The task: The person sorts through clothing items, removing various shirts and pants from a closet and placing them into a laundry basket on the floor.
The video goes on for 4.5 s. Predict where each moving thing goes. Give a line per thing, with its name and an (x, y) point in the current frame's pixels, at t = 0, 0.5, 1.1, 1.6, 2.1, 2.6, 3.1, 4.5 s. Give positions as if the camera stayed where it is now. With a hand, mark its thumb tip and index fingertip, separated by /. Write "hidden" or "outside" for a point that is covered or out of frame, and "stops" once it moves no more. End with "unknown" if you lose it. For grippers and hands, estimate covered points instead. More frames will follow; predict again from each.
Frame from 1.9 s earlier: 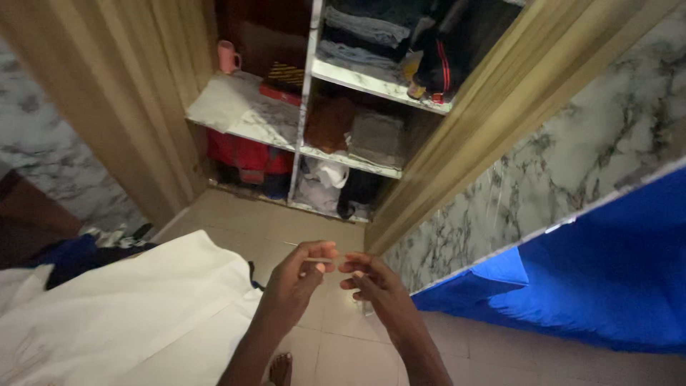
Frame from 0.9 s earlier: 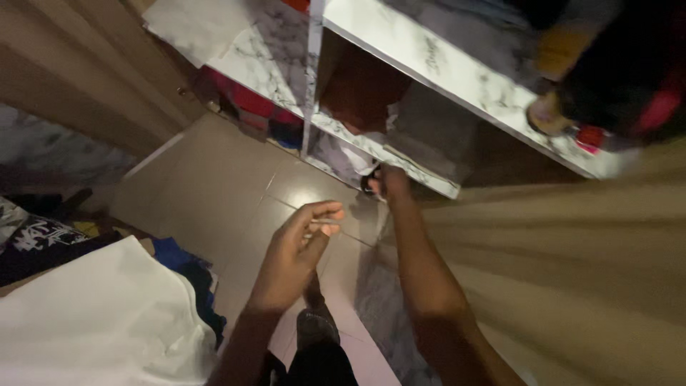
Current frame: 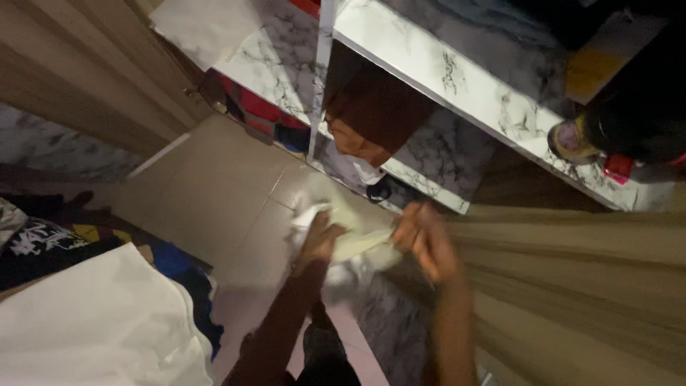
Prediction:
pale green garment: (345, 234) (251, 269) outside hidden hidden hidden outside hidden
rust brown garment: (375, 116) (377, 105) outside hidden hidden hidden hidden hidden
left hand: (343, 237)/(348, 226) (225, 308)/(224, 291) outside unknown
right hand: (422, 209)/(408, 223) (380, 140)/(385, 131) outside unknown

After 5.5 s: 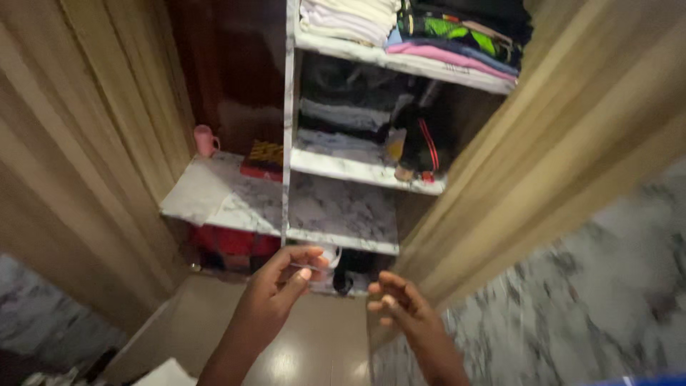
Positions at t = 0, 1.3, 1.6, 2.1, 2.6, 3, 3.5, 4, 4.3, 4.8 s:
faded grey jeans: (352, 84) (352, 84) (352, 84) (352, 84) (376, 67) (351, 79) (290, 115) (229, 170) (215, 228) outside
grey-green jeans: hidden (374, 18) (374, 18) (374, 18) (374, 18) (374, 18) (374, 18) (392, 58) (373, 111) outside
left hand: (307, 275)/(319, 257) (329, 124)/(333, 120) (331, 123)/(335, 119) (354, 100)/(358, 94) (350, 77)/(343, 64) (298, 103)/(300, 96) (217, 128)/(226, 122) (200, 158)/(204, 149) (119, 250)/(119, 233) outside
right hand: (389, 301)/(384, 277) (361, 116)/(356, 125) (366, 122)/(364, 134) (360, 144)/(358, 156) (405, 117)/(403, 123) (420, 72)/(411, 61) (391, 98)/(406, 68) (395, 95)/(398, 89) (388, 137)/(398, 130) (302, 257)/(281, 230)

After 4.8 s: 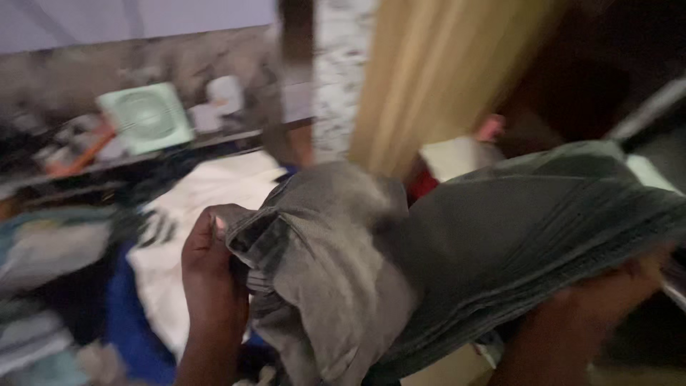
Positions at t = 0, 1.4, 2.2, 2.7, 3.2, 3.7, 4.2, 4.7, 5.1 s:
faded grey jeans: (327, 268) outside hidden hidden hidden hidden hidden hidden hidden
grey-green jeans: (514, 252) (227, 153) outside outside hidden hidden hidden hidden hidden
left hand: (221, 221)/(239, 219) outside outside (79, 231)/(97, 225) (195, 223)/(212, 219) (394, 239)/(405, 240) (511, 233)/(523, 233) (622, 195)/(631, 197) (646, 185)/(652, 188)
right hand: (642, 220)/(639, 189) (329, 108)/(320, 96) (58, 223)/(56, 206) (140, 235)/(145, 221) (256, 278)/(268, 256) outside/(498, 371) (650, 384)/(650, 372) outside outside

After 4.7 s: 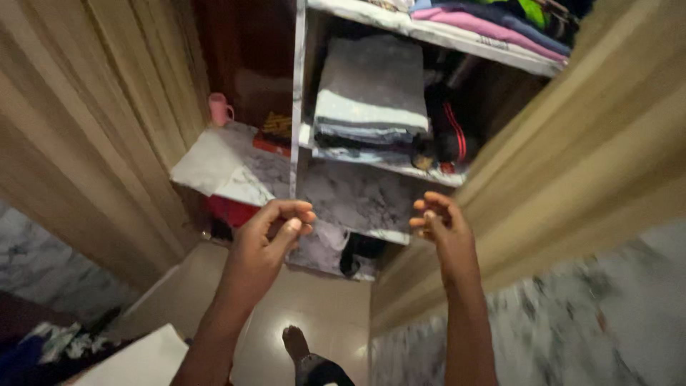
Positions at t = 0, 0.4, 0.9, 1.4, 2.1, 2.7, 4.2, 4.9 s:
pale star-patterned jeans: (372, 86) (372, 86) (380, 81) (393, 94) (299, 175) (259, 209) hidden hidden
light blue trousers: hidden hidden hidden hidden (382, 97) (388, 107) outside outside
left hand: (296, 216)/(306, 206) (311, 150)/(318, 145) (359, 111)/(365, 83) (352, 100)/(350, 95) (241, 162)/(260, 162) (173, 204)/(184, 198) unknown
right hand: (430, 210)/(426, 195) (417, 119)/(412, 133) (428, 105)/(428, 105) (400, 121)/(396, 112) (389, 143)/(401, 114) (397, 136)/(394, 131) outside unknown

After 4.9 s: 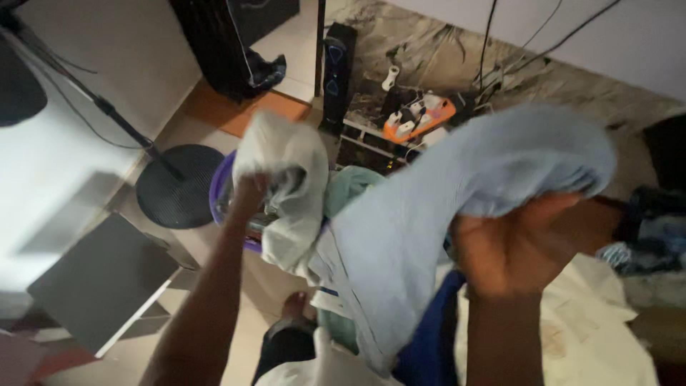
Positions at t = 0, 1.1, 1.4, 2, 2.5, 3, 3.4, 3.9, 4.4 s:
pale star-patterned jeans: (282, 182) (152, 112) (152, 112) hidden hidden hidden hidden hidden hidden
light blue trousers: (450, 209) (247, 183) (247, 183) hidden hidden hidden hidden hidden hidden
left hand: (270, 192)/(265, 189) (250, 222)/(258, 208) (278, 237)/(291, 229) outside outside outside outside outside outside
right hand: (571, 194)/(547, 174) (284, 221)/(290, 210) (302, 218)/(306, 208) outside outside outside outside outside outside

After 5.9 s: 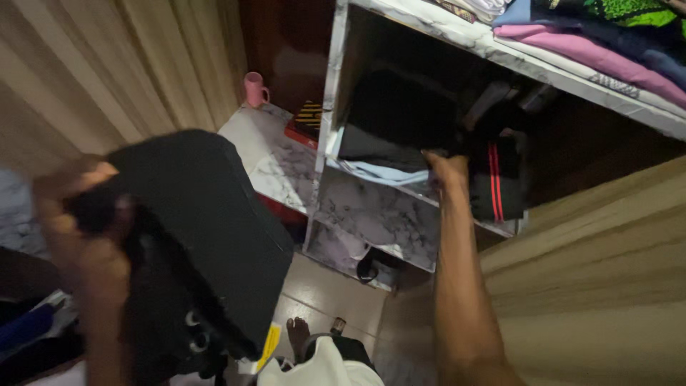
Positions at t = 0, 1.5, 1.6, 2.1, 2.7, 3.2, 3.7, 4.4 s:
black jeans with metal eyelets: (188, 252) hidden hidden hidden outside outside outside hidden
folded black and light blue trousers: (397, 129) outside outside hidden hidden outside outside hidden
right hand: (425, 146)/(436, 147) outside outside unknown

